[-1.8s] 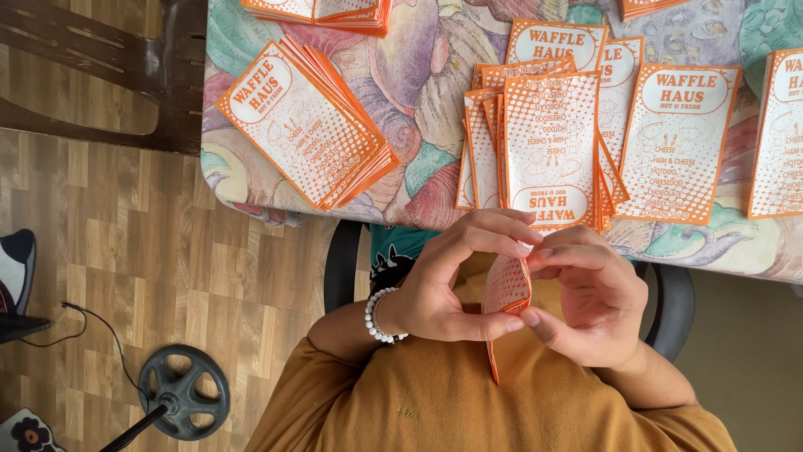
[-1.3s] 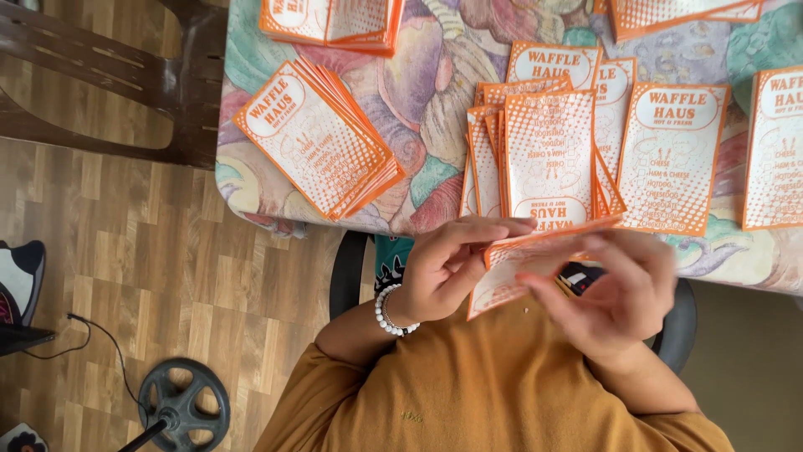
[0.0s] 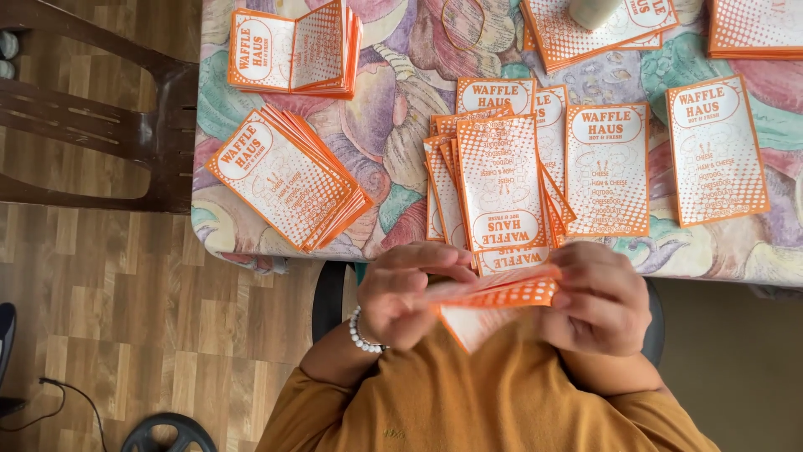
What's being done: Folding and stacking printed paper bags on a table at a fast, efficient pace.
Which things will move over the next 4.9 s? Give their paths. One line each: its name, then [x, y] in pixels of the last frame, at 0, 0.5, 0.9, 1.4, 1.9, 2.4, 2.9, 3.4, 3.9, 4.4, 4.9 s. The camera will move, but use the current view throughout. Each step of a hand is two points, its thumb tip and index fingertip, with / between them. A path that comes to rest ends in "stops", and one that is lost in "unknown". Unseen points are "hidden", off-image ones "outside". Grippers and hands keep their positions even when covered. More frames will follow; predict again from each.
orange and white Waffle Haus paper bag: [492, 301] [486, 301] [478, 298] [493, 306] [492, 324] [490, 319] [487, 323] [485, 328] stops
left hand: [431, 310]/[423, 284] [448, 330]/[474, 293] [447, 316]/[455, 293] [477, 292]/[484, 267] [464, 305]/[480, 287] [468, 294]/[482, 283] [467, 304]/[475, 293] [469, 306]/[473, 297] stops
right hand: [544, 301]/[564, 297] [554, 283]/[574, 279] [560, 274]/[584, 265] [491, 290]/[499, 259] [498, 294]/[503, 286] [498, 302]/[496, 299] [497, 310]/[496, 301] [500, 311]/[497, 307] stops

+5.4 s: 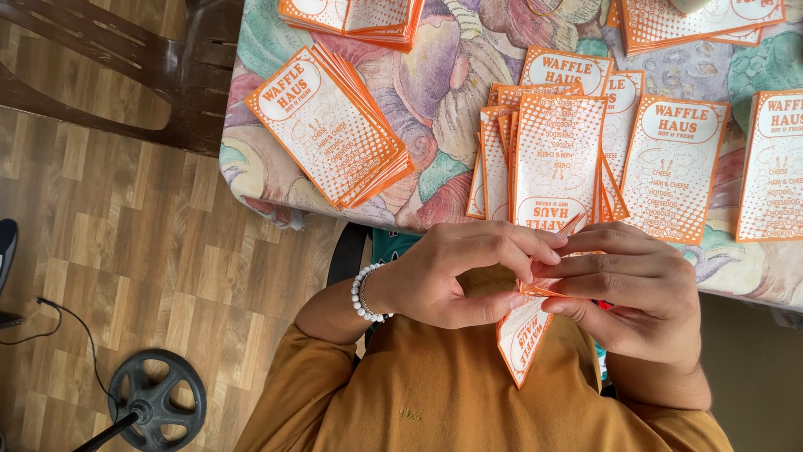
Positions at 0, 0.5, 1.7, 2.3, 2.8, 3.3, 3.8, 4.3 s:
orange and white Waffle Haus paper bag: [526, 316] [525, 314] [525, 308] [552, 334] [585, 344] [583, 340] stops
left hand: [525, 297]/[526, 284] [521, 295]/[521, 284] [520, 293]/[522, 293] [514, 282]/[508, 274] [528, 309]/[535, 311] [526, 305]/[538, 314] [524, 301]/[532, 311] [522, 299]/[532, 309]
right hand: [551, 307]/[549, 296] [556, 307]/[552, 293] [560, 308]/[558, 296] [582, 300]/[584, 293] [592, 277]/[594, 269] [610, 284]/[603, 270] [612, 273]/[605, 269] [619, 296]/[632, 250]

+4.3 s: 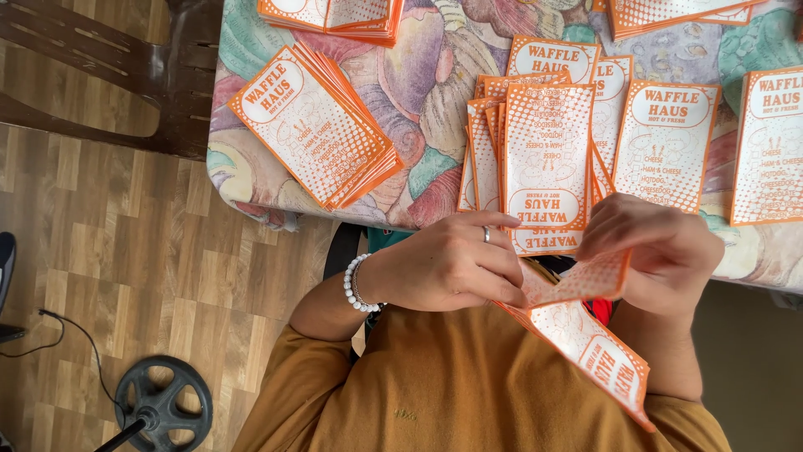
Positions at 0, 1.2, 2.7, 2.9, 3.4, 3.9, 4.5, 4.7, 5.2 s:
orange and white Waffle Haus paper bag: [571, 329] [522, 293] [567, 201] [562, 211] [547, 217] [484, 209] [485, 220] [486, 217] [503, 214]
orange and white Waffle Haus paper bag: hidden hidden hidden hidden [583, 199] [601, 204] [606, 204] [601, 211] [616, 198]
left hand: [513, 293]/[524, 302] [516, 283]/[512, 228] [539, 252]/[557, 197] [537, 249]/[561, 201] [519, 238]/[555, 194] [448, 212]/[447, 220] [447, 225]/[447, 233] [450, 224]/[444, 235] [460, 198]/[424, 230]
right hand: [610, 287]/[622, 239] [561, 299]/[536, 282] [565, 247]/[562, 259] [566, 251]/[559, 261] [573, 240]/[582, 258] [647, 216]/[649, 218] [654, 216]/[655, 209] [651, 220]/[657, 158] [652, 171]/[661, 194]

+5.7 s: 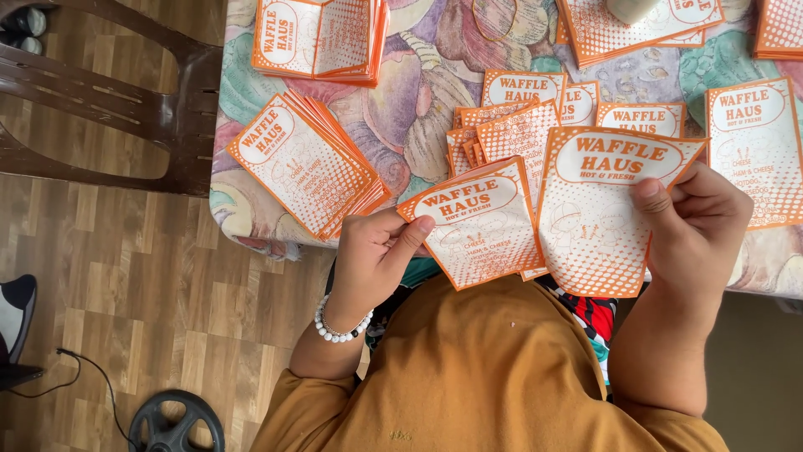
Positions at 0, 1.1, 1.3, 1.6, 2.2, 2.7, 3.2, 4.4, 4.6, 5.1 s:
orange and white Waffle Haus paper bag: [477, 226] [416, 267] [438, 283] [416, 315] [435, 364] [418, 282] [426, 257] [531, 254] [562, 246] [662, 244]
orange and white Waffle Haus paper bag: [605, 211] [567, 294] [569, 314] [539, 331] [546, 284] [565, 269] [549, 197] [528, 168] stops
orange and white Waffle Haus paper bag: hidden hidden hidden hidden hidden hidden hidden [437, 250] [436, 239] [444, 201]
left hand: [426, 221]/[423, 245] [475, 253]/[509, 237] [493, 254]/[521, 257] [466, 275]/[479, 304] [464, 297]/[480, 298] [380, 242]/[383, 263] [387, 230]/[388, 252] [431, 241]/[424, 243] [413, 233]/[396, 246] [400, 185]/[397, 188]
right hand: [644, 177]/[659, 212] [632, 326]/[595, 337] [642, 336]/[622, 349] [609, 363]/[599, 384] [546, 256]/[568, 199] [557, 236]/[566, 178] [555, 169]/[595, 117] [577, 243]/[608, 223] [610, 225]/[649, 207] [728, 223]/[765, 195]

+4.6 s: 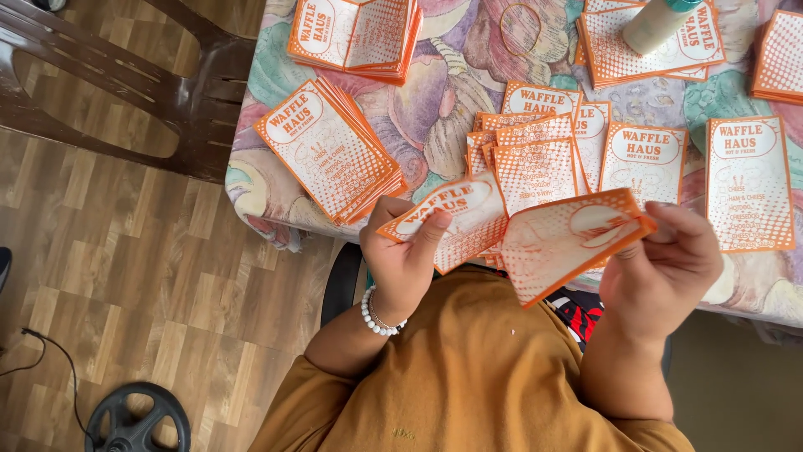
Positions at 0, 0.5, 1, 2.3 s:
orange and white Waffle Haus paper bag: [571, 245] [666, 247] [682, 245] [686, 242]
orange and white Waffle Haus paper bag: [458, 222] [468, 189] [488, 187] [494, 191]
left hand: [438, 213]/[417, 227] [429, 168]/[423, 173] [452, 163]/[440, 151] [450, 160]/[440, 170]
right hand: [618, 226]/[656, 212] [728, 229]/[761, 206] [751, 227]/[785, 214] [757, 220]/[800, 206]

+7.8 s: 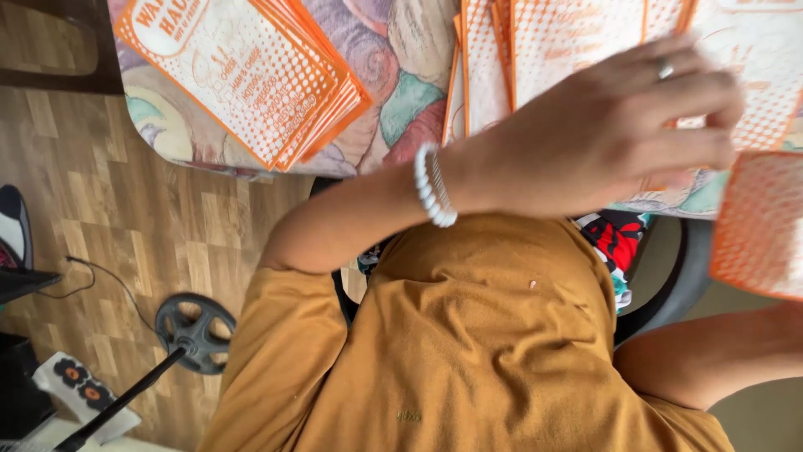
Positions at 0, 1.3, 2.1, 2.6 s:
orange and white Waffle Haus paper bag: hidden [672, 233] [614, 155] [638, 118]
left hand: [713, 152]/[700, 149] [561, 232]/[575, 230] [611, 243]/[612, 204] [651, 220]/[634, 180]

